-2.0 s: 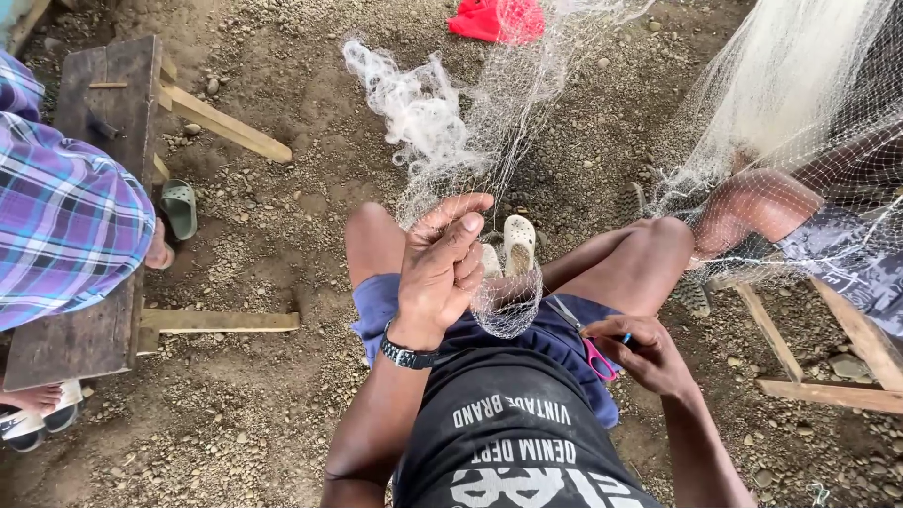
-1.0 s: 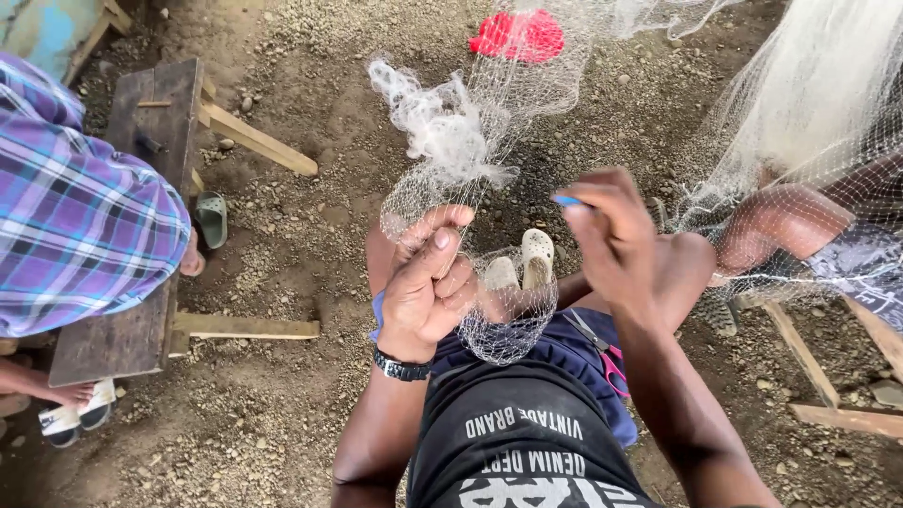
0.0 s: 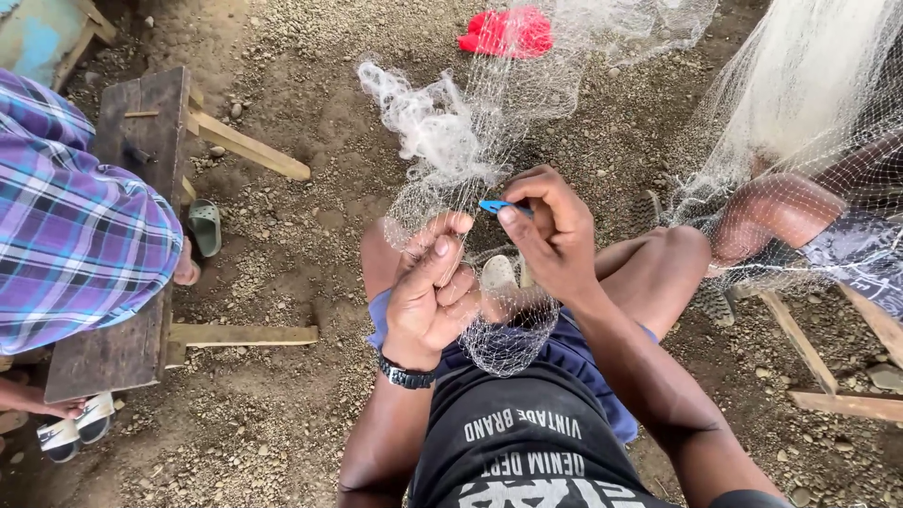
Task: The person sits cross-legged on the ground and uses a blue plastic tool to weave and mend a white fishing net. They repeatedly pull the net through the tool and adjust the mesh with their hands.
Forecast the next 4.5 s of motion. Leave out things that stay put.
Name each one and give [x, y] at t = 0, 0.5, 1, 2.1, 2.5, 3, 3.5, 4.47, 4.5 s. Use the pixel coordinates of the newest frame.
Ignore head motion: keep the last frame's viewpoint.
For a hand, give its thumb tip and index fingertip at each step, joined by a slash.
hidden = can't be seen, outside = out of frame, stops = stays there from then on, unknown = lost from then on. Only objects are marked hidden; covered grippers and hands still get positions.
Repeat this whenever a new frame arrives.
blue plastic netting needle: [505, 207] [532, 220] [844, 266] [578, 421] [464, 366] [505, 222] [622, 199] [652, 378] [638, 388]
left hand: [450, 242]/[468, 221] [469, 241]/[485, 220] [466, 243]/[478, 218] [486, 230]/[491, 211] [488, 208]/[502, 207] [463, 217]/[485, 237] [466, 215]/[474, 197] [464, 223]/[468, 215] [468, 226]/[473, 218]
right hand: [507, 210]/[505, 199] [529, 212]/[506, 204] outside [581, 421]/[530, 404] [488, 358]/[454, 337] [519, 211]/[507, 213] [623, 191]/[574, 166] [634, 367]/[601, 346] [629, 380]/[587, 359]

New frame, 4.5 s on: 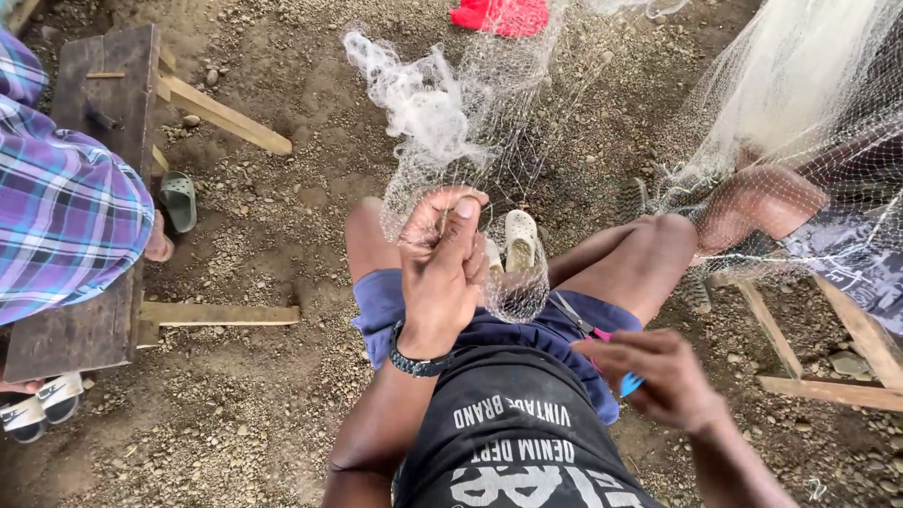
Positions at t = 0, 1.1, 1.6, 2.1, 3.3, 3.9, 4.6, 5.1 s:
blue plastic netting needle: [631, 382] [598, 413] [432, 463] [586, 217] [602, 161] [525, 233] [880, 347] [677, 420]
white fishing net: [463, 144] [468, 161] [485, 155] [478, 147] [498, 147] [504, 150] [490, 151] [484, 152]
left hand: [466, 214]/[471, 206] [469, 278]/[449, 235] [520, 236]/[514, 221] [493, 222]/[495, 200] [502, 234]/[513, 218] [521, 245]/[523, 233] [511, 235]/[508, 214] [458, 226]/[494, 226]
right hand: [621, 374]/[580, 353] [590, 405]/[549, 371] [459, 459]/[418, 402] [595, 214]/[591, 192] [621, 169]/[621, 148] [552, 253]/[546, 217] [887, 340]/[840, 303] [647, 406]/[630, 367]

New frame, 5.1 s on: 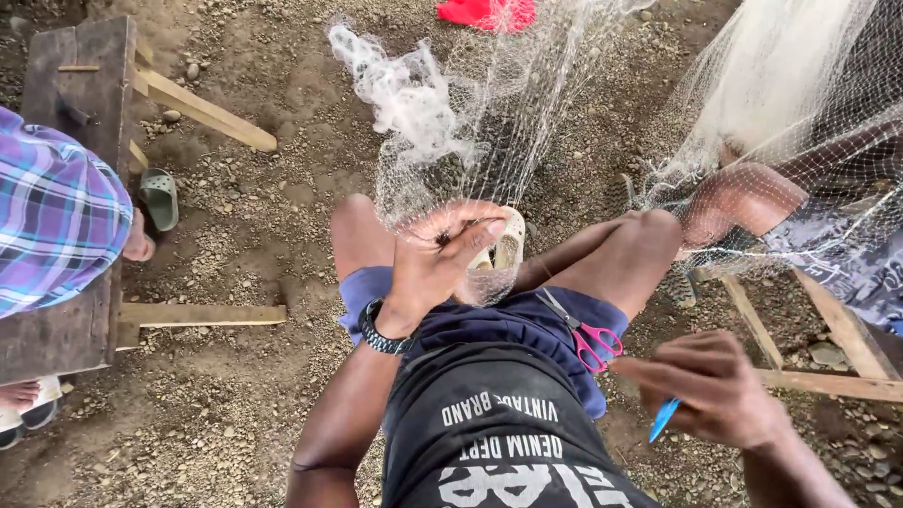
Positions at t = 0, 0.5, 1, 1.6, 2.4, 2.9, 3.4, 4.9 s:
blue plastic netting needle: [665, 418] [627, 336] [534, 274] [528, 298] [491, 281] [516, 276] [533, 281] [486, 255]
white fishing net: [473, 150] [472, 147] [468, 138] [462, 139] [457, 143] [481, 156] [475, 138] [453, 152]
left hand: [446, 224]/[483, 224] [472, 225]/[491, 199] [465, 211]/[490, 183] [461, 204]/[475, 190] [446, 186]/[457, 180] [424, 223]/[504, 228] [430, 150]/[476, 172] [490, 226]/[485, 214]
right hand: [636, 404]/[619, 365] [595, 328]/[589, 308] [491, 281]/[485, 258] [497, 283]/[487, 272] [481, 257]/[475, 249] [508, 257]/[502, 253] [521, 258]/[515, 250] [497, 327]/[533, 213]

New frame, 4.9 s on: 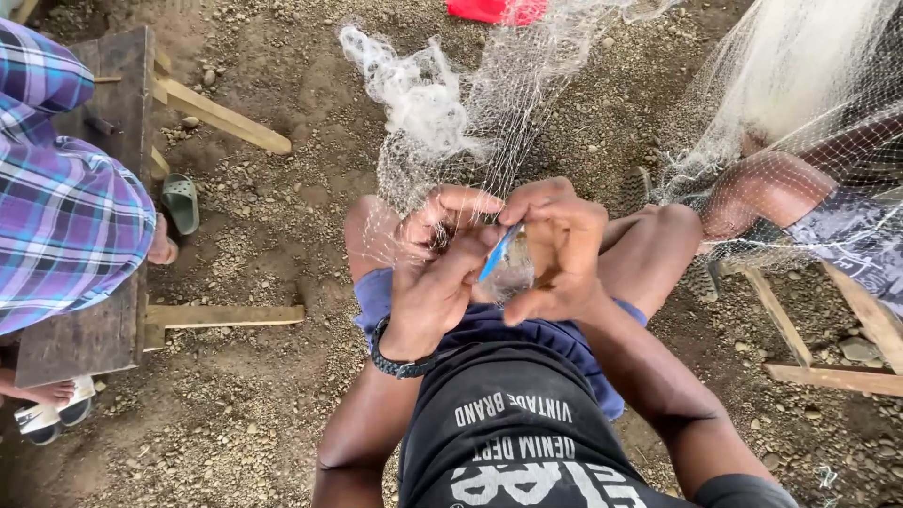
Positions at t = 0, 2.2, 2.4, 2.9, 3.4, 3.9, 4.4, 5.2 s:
blue plastic netting needle: [498, 253] [569, 183] [529, 190] [632, 219] [643, 174] [712, 59] [730, 56] [575, 469]
white fishing net: [463, 150] [462, 146] [452, 153] [451, 152] [427, 153] [432, 151] [441, 149] [447, 145]
left hand: [501, 223]/[496, 211] [481, 229]/[486, 215] [474, 230]/[492, 220] [479, 227]/[485, 209] [446, 224]/[451, 204] [436, 227]/[449, 213] [416, 223]/[448, 208] [482, 252]/[472, 231]
right hand: [510, 324]/[544, 210] [593, 171]/[560, 150] [544, 187]/[532, 170] [610, 217]/[574, 189] [630, 187]/[601, 146] [649, 62]/[638, 38] [641, 34]/[642, 28] [548, 472]/[488, 410]

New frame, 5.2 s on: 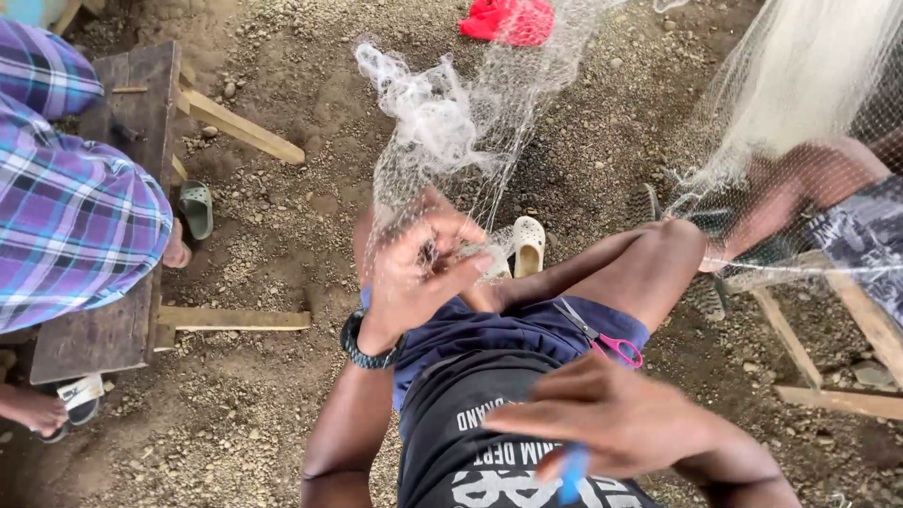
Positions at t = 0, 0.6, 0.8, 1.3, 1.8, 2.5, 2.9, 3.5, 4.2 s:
blue plastic netting needle: [571, 473] [481, 198] [473, 217] [470, 212] [472, 219] [748, 377] [636, 298] [686, 395] [646, 357]
white fishing net: [454, 158] [429, 158] [433, 158] [436, 156] [448, 155] [453, 157] [453, 159] [471, 164] [474, 157]
left hand: [485, 261]/[476, 239] [432, 220]/[445, 223] [437, 218]/[450, 216] [456, 223]/[460, 210] [469, 220]/[474, 207] [467, 246]/[478, 219] [481, 253]/[474, 226] [489, 269]/[468, 226] [473, 200]/[501, 184]
right hand: [545, 475]/[487, 413] [499, 187]/[493, 183] [487, 204]/[480, 196] [495, 231]/[509, 193] [476, 218]/[465, 199] [722, 373]/[724, 349] [604, 301]/[603, 271] [605, 369]/[623, 358] [598, 344]/[599, 331]

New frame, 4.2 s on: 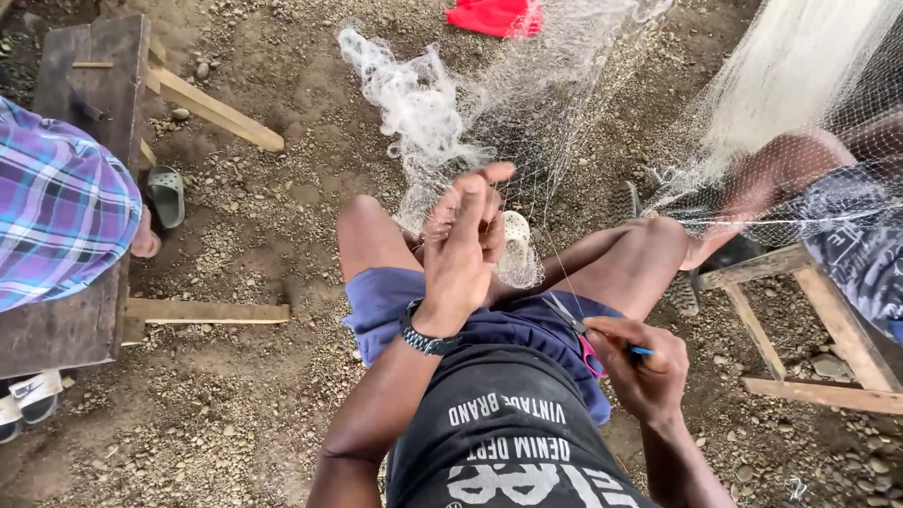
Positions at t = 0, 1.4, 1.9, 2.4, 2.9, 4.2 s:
blue plastic netting needle: [641, 351] [603, 326] [588, 323] [573, 322] [579, 322] [500, 183]
white fishing net: [480, 147] [489, 141] [471, 142] [451, 147] [453, 144] [447, 132]
left hand: [478, 192]/[506, 176] [453, 191]/[479, 161] [434, 192]/[459, 160] [417, 187]/[451, 155] [411, 182]/[443, 150] [388, 187]/[418, 154]
right hand: [593, 338]/[594, 325] [564, 312]/[559, 299] [551, 311]/[547, 296] [538, 306]/[533, 290] [594, 330]/[543, 292] [528, 189]/[522, 153]

